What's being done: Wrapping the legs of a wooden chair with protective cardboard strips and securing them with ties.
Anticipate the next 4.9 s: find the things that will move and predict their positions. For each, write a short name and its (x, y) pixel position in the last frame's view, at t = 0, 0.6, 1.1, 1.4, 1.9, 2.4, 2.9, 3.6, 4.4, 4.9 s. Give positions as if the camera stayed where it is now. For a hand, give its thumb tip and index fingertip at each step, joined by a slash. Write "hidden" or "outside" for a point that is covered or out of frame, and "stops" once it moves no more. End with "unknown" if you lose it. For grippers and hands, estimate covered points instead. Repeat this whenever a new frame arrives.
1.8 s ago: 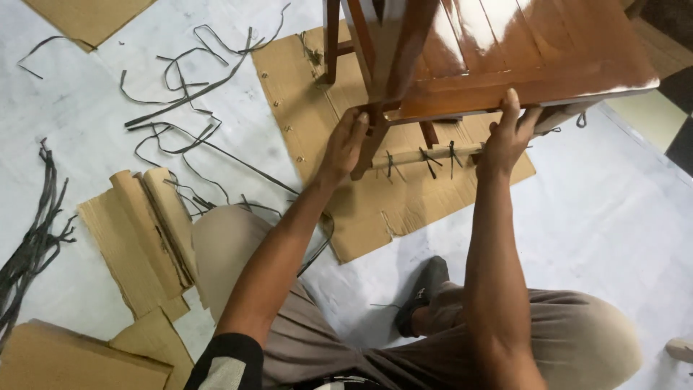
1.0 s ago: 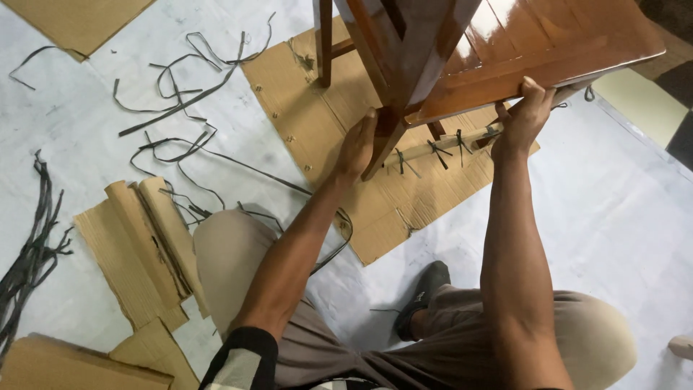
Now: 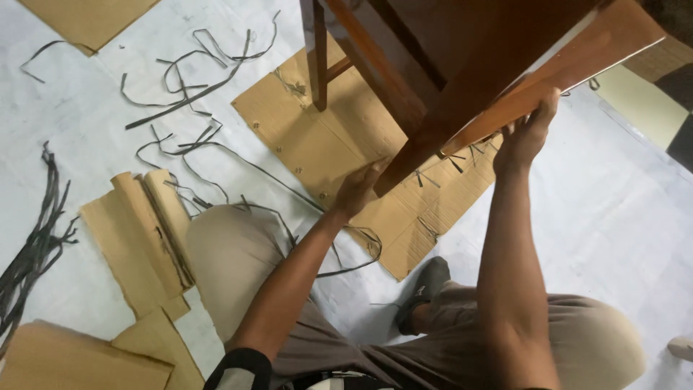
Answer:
wooden chair: (466, 67) (433, 67) stops
folded cardboard strip: (171, 217) (171, 217) (171, 217) (171, 217) (171, 217) (173, 207) (150, 197) (283, 147) (391, 172) (386, 170)
long black tie: (298, 196) (296, 201) (285, 223) (266, 219) (231, 197) stops
left hand: (382, 162)/(390, 157) (331, 218)/(332, 215) (298, 228)/(297, 223) (281, 227)/(284, 223) (217, 238)/(212, 237) (219, 245)/(198, 251) (209, 229)/(195, 235) (295, 202)/(285, 200) (368, 202)/(354, 182) (370, 189)/(362, 178)
right hand: (547, 95)/(553, 85) (354, 230)/(360, 227) (331, 250)/(334, 242) (280, 237)/(282, 241) (292, 234)/(298, 230) (283, 235)/(289, 232) (290, 240)/(293, 237) (309, 192)/(307, 186) (379, 199)/(378, 192) (374, 196)/(390, 182)

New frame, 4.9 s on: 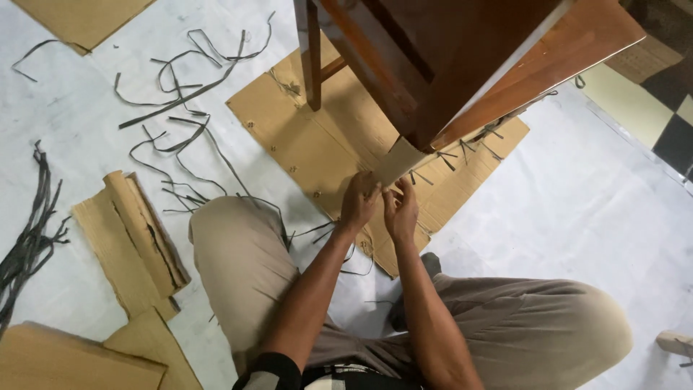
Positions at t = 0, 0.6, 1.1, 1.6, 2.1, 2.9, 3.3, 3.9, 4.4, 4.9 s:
folded cardboard strip: (396, 165) (398, 162) (396, 162) (397, 169) (403, 167) (411, 160) (409, 172) (406, 158) (400, 162) (398, 161)
short black tie: hidden hidden hidden hidden hidden hidden (259, 222) (277, 200) (314, 171) (351, 186)
left hand: (381, 183)/(372, 172) (376, 191)/(370, 176) (341, 192)/(345, 186) (342, 194)/(333, 185) (333, 201)/(328, 194) (271, 228)/(254, 233) (266, 218)/(263, 214) (278, 197)/(276, 198) (320, 175)/(323, 181) (352, 179)/(352, 178)
right hand: (385, 189)/(401, 176) (388, 182)/(411, 170) (383, 180)/(409, 167) (385, 185)/(399, 177) (376, 183)/(413, 174) (347, 217)/(354, 215) (357, 205)/(382, 199) (383, 188)/(397, 182) (385, 191)/(395, 198) (358, 206)/(354, 201)

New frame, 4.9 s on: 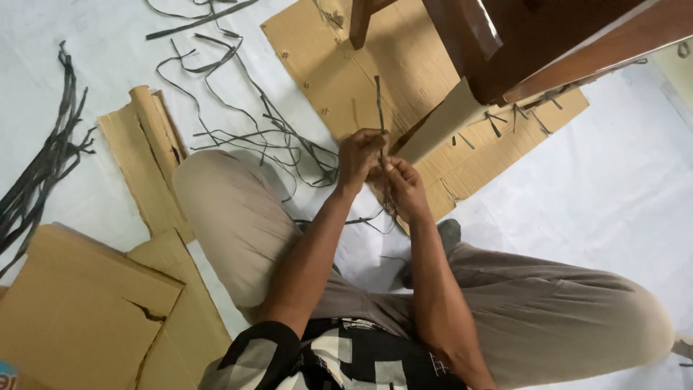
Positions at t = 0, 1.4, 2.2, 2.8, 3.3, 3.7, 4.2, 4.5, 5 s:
short black tie: (383, 146) (395, 157) (416, 158) (482, 157) (472, 153) (465, 151) (452, 160) (452, 158) (435, 102)
left hand: (386, 139)/(384, 138) (392, 145)/(387, 139) (373, 141)/(368, 158) (426, 149)/(408, 111) (443, 130)/(439, 95) (448, 130)/(441, 94) (441, 130)/(435, 77) (436, 130)/(451, 80) (436, 122)/(425, 105)
right hand: (388, 167)/(384, 162) (410, 159)/(408, 166) (424, 154)/(419, 154) (506, 154)/(507, 157) (487, 153)/(486, 150) (491, 105)/(502, 100) (470, 122)/(460, 103) (446, 122)/(453, 105) (446, 121)/(457, 108)

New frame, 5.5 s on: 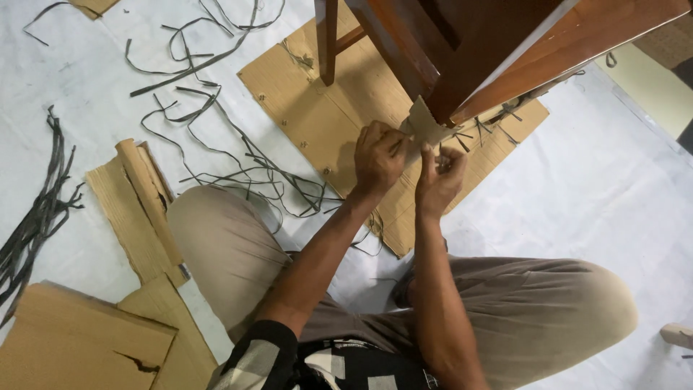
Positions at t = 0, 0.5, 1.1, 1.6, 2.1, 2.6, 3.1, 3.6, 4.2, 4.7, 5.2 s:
short black tie: (417, 141) (414, 144) (419, 150) (413, 148) (418, 144) (419, 142) (418, 141) (420, 148) stops
left hand: (411, 135)/(406, 139) (407, 144)/(413, 145) (408, 157)/(400, 150) (415, 158)/(417, 148) (410, 148)/(409, 148) (405, 140)/(403, 142) (404, 155)/(405, 154) (418, 162)/(415, 161) (425, 163)/(427, 164) (422, 166)/(419, 152) (415, 169)/(417, 168)
right hand: (424, 144)/(440, 151) (413, 148)/(412, 155) (382, 124)/(383, 126) (424, 147)/(410, 151) (437, 123)/(431, 116) (435, 137)/(425, 110) (440, 138)/(440, 144) (427, 158)/(422, 163) (439, 168)/(423, 166) (439, 172)/(435, 178) (421, 163)/(419, 165)

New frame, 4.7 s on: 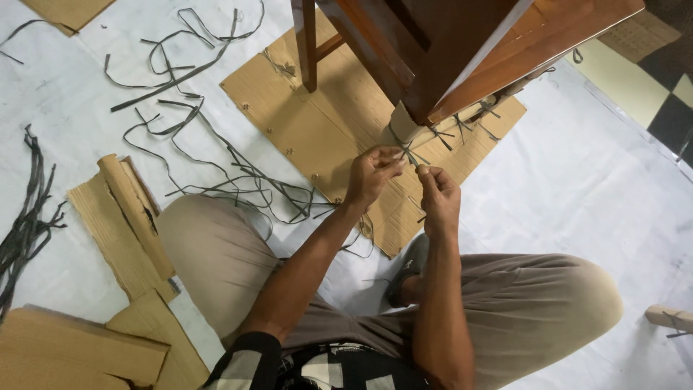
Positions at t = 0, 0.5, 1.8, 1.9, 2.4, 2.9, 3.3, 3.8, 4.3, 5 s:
left hand: (406, 163)/(403, 149) (400, 166)/(402, 165) (398, 160)/(400, 149) (397, 160)/(402, 149) (400, 162)/(405, 152) (394, 156)/(391, 151) (391, 152)/(392, 149) (396, 150)/(399, 149) (402, 152)/(399, 147) (408, 152)/(396, 153)
right hand: (423, 168)/(420, 174) (404, 159)/(403, 162) (407, 154)/(404, 160) (404, 154)/(403, 161) (407, 158)/(406, 166) (421, 153)/(425, 152) (435, 136)/(441, 144) (427, 151)/(426, 143) (418, 166)/(410, 155) (409, 161)/(406, 163)

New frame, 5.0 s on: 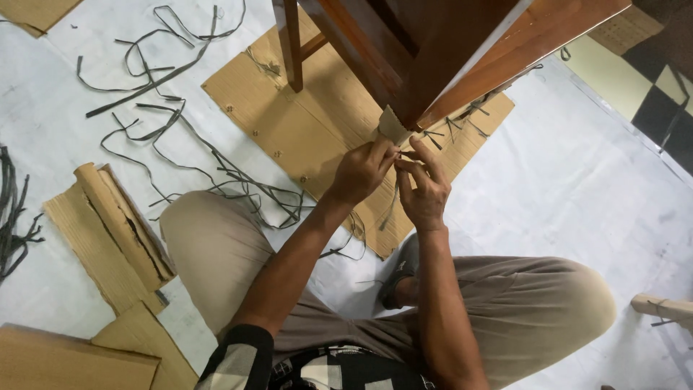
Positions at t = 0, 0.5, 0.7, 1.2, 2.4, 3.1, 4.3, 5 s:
left hand: (401, 152)/(389, 154) (398, 150)/(392, 151) (393, 146)/(392, 145) (392, 148)/(392, 148) (386, 155)/(387, 155) (375, 163)/(379, 162) (390, 165)/(386, 166) (385, 173)/(383, 175)
right hand: (402, 161)/(399, 164) (397, 162)/(396, 164) (401, 158)/(401, 160) (402, 156)/(403, 155) (397, 161)/(394, 156) (410, 144)/(421, 137) (416, 141)/(415, 145) (416, 142)/(414, 146)

